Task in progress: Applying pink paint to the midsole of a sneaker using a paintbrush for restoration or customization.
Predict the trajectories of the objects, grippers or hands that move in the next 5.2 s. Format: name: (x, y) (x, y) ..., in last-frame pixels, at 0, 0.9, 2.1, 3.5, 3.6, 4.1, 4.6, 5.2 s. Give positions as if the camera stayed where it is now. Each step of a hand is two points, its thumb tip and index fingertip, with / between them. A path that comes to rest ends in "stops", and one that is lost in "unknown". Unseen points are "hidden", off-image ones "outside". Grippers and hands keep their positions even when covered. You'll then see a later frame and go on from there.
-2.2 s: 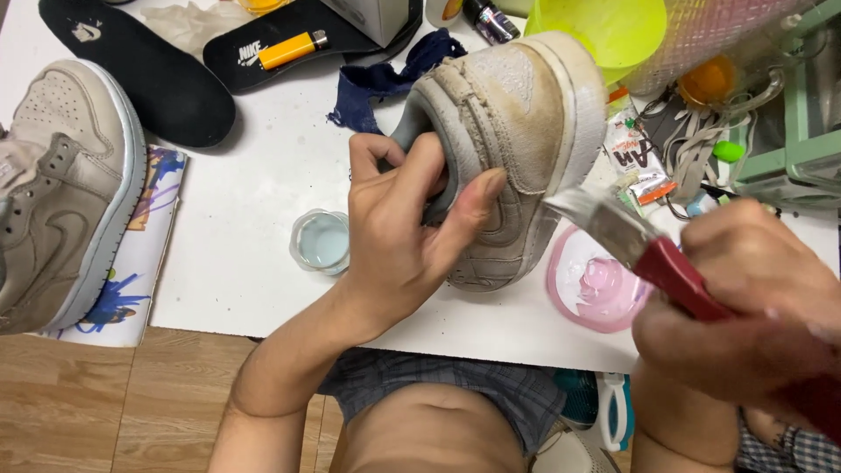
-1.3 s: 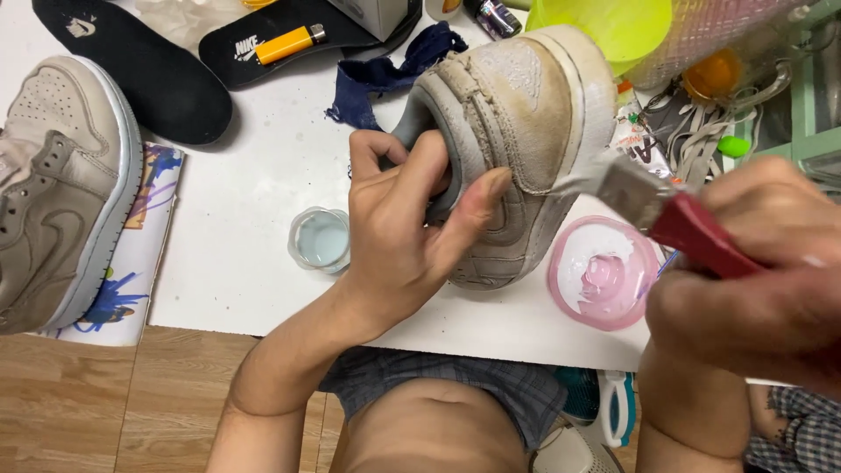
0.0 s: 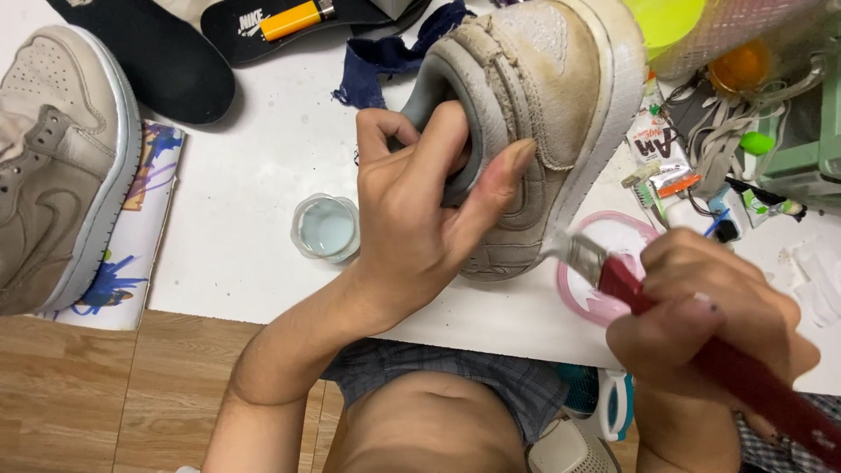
beige sneaker with white midsole: (539, 129) (545, 128) (540, 123) (558, 147) (557, 147) (558, 156) (562, 154) (572, 171)
red-handled paintbrush: (677, 334) (675, 344) (683, 325) (802, 246) outside outside (837, 279) (810, 360)
left hand: (517, 150)/(458, 183) (523, 152)/(470, 182) (518, 146)/(461, 181) (533, 174)/(470, 210) (531, 174)/(468, 210) (536, 180)/(472, 210) (536, 179)/(471, 211) (560, 192)/(493, 212)
right hand: (703, 292)/(670, 320) (700, 316)/(672, 322) (734, 314)/(685, 310) outside/(817, 230) outside outside outside outside

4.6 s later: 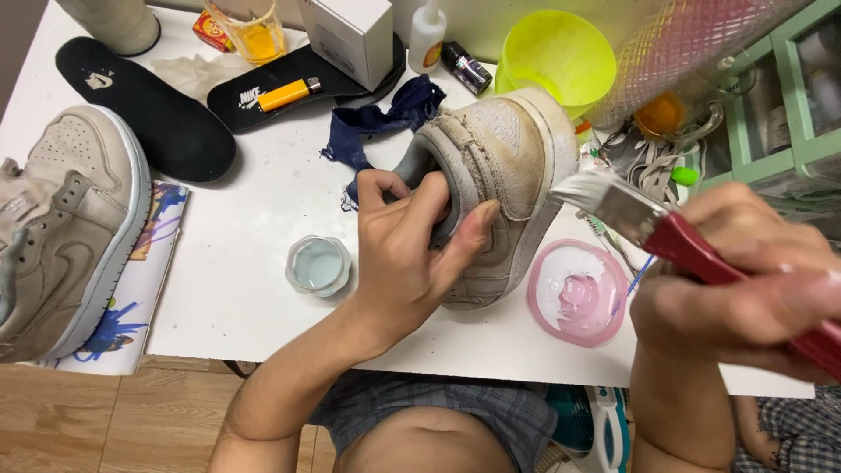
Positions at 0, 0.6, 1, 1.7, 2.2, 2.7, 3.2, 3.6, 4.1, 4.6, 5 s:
beige sneaker with white midsole: (502, 188) (511, 200) (522, 204) (526, 212) (529, 214) (530, 216) (535, 221) (526, 212) (522, 208) (520, 212) (515, 209)
red-handled paintbrush: (710, 267) (704, 332) (748, 293) (734, 300) (748, 282) (766, 289) (811, 246) (734, 356) stops
left hand: (485, 208)/(438, 236) (504, 216)/(456, 236) (509, 221)/(459, 246) (516, 228)/(466, 251) (518, 232)/(467, 254) (516, 237)/(463, 259) (520, 242)/(466, 264) (514, 231)/(461, 252) (507, 226)/(458, 249) stops
right hand: (817, 292)/(746, 256) (786, 322)/(739, 303) outside/(776, 289) outside/(778, 291) outside/(781, 279) outside/(804, 279) outside/(823, 243) (820, 327)/(735, 349) (801, 328)/(737, 325) (774, 318)/(736, 322) (766, 320)/(727, 311)

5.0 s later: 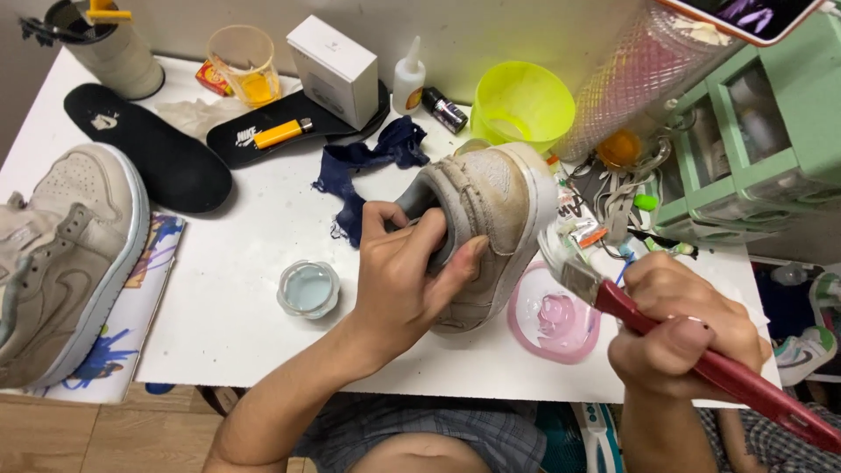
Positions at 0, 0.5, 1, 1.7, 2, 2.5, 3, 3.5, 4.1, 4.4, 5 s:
beige sneaker with white midsole: (486, 229) (485, 227) (468, 218) (450, 207) (437, 202) (423, 199) (416, 197) (410, 195) stops
red-handled paintbrush: (681, 346) (673, 347) (604, 348) (580, 350) (568, 333) (553, 341) (553, 347) (543, 354) (555, 318) (591, 307) (560, 328)
left hand: (478, 241)/(437, 262) (476, 240)/(433, 262) (455, 223)/(415, 245) (424, 197)/(386, 227) (417, 188)/(380, 221) (399, 172)/(364, 209) (393, 170)/(366, 209) (387, 169)/(359, 210) (382, 171)/(358, 209) (383, 173)/(359, 210) (387, 175)/(365, 211)
right hand: (701, 316)/(674, 313) (691, 310)/(654, 324) (610, 330)/(595, 329) (574, 326)/(563, 336) (560, 328)/(546, 323) (547, 326)/(541, 325) (542, 328)/(537, 323) (537, 336)/(532, 340) (550, 294)/(570, 305) (592, 277)/(585, 299) (537, 313)/(547, 312)

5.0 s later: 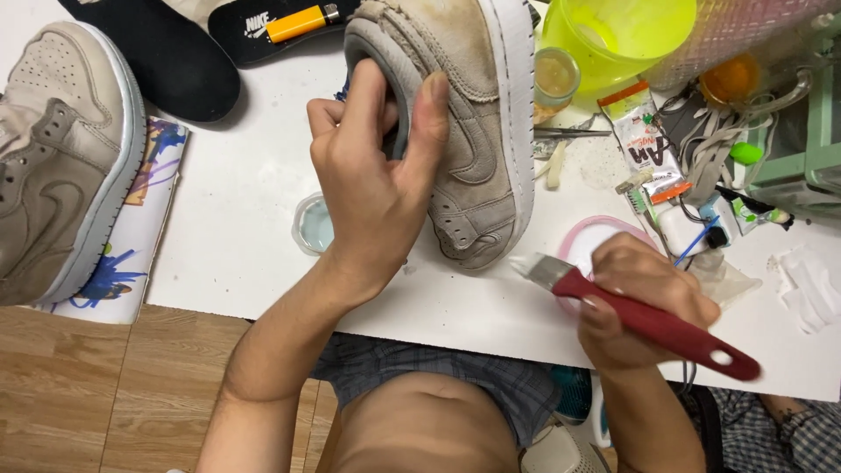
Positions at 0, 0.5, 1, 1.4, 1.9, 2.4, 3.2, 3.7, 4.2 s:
beige sneaker with white midsole: (463, 122) (464, 121) (465, 121) (467, 125) (473, 129) (478, 130) (484, 130) (502, 132) (499, 144)
red-handled paintbrush: (628, 311) (629, 300) (621, 281) (634, 292) (638, 291) (646, 288) (671, 315) (741, 296) outside
left hand: (435, 90)/(399, 140) (437, 90)/(400, 144) (439, 90)/(399, 143) (440, 93)/(400, 146) (446, 103)/(406, 152) (449, 105)/(407, 157) (458, 108)/(415, 156) (475, 127)/(422, 171) (472, 127)/(415, 170)
right hand: (603, 292)/(611, 287) (600, 268)/(607, 281) (598, 260)/(596, 271) (613, 271)/(608, 273) (605, 280)/(600, 266) (613, 275)/(606, 252) (684, 293)/(654, 284) (771, 251)/(743, 280) outside

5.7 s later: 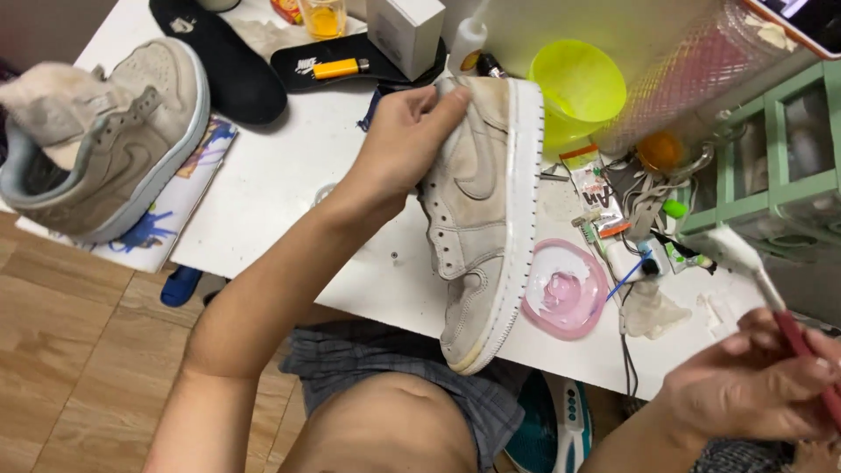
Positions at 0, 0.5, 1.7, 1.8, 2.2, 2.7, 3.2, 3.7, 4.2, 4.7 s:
beige sneaker with white midsole: (480, 210) (503, 177) (491, 263) (466, 265) (439, 260) (438, 260) (459, 277) (453, 256) (458, 247) (453, 249)
red-handled paintbrush: (792, 335) (768, 415) (739, 409) (732, 414) (711, 400) (691, 389) (684, 382) (649, 300) (591, 279) (597, 270)
left hand: (463, 89)/(449, 124) (593, 126)/(569, 119) (452, 348)/(438, 345) (430, 344)/(409, 342) (380, 333)/(387, 314) (384, 364)/(400, 338) (419, 347)/(411, 342) (405, 315)/(401, 325) (480, 359)/(457, 320) (466, 326)/(466, 319)
right hand: (821, 364)/(801, 335) (784, 410)/(774, 413) (759, 413)/(746, 418) (749, 408)/(736, 415) (725, 393)/(718, 402) (700, 378)/(694, 387) (691, 374)/(689, 378) (634, 286)/(636, 289) (573, 267)/(571, 280) (578, 257)/(575, 267)

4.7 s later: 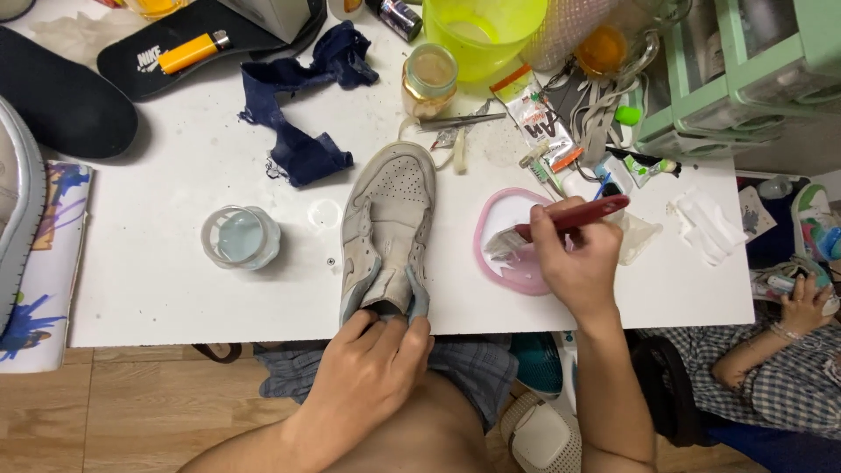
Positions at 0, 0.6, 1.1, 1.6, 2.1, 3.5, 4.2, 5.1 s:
beige sneaker with white midsole: (386, 247) (387, 243) (387, 248) (379, 249) (394, 277) (433, 302) stops
red-handled paintbrush: (555, 223) (568, 235) (566, 244) (603, 251) (627, 273) outside outside (721, 428)
left hand: (422, 331)/(420, 324) (417, 327)/(404, 346) (440, 337)/(399, 357) (417, 324)/(386, 351) (354, 319)/(314, 355) (451, 315)/(398, 302) (465, 315)/(397, 304) (469, 315)/(401, 304)
right hand: (531, 214)/(530, 225) (552, 219)/(556, 226) (550, 224)/(555, 236) (607, 228)/(601, 244) (650, 249)/(623, 263) (667, 455)/(639, 417) outside/(608, 461) (760, 447)/(717, 407)

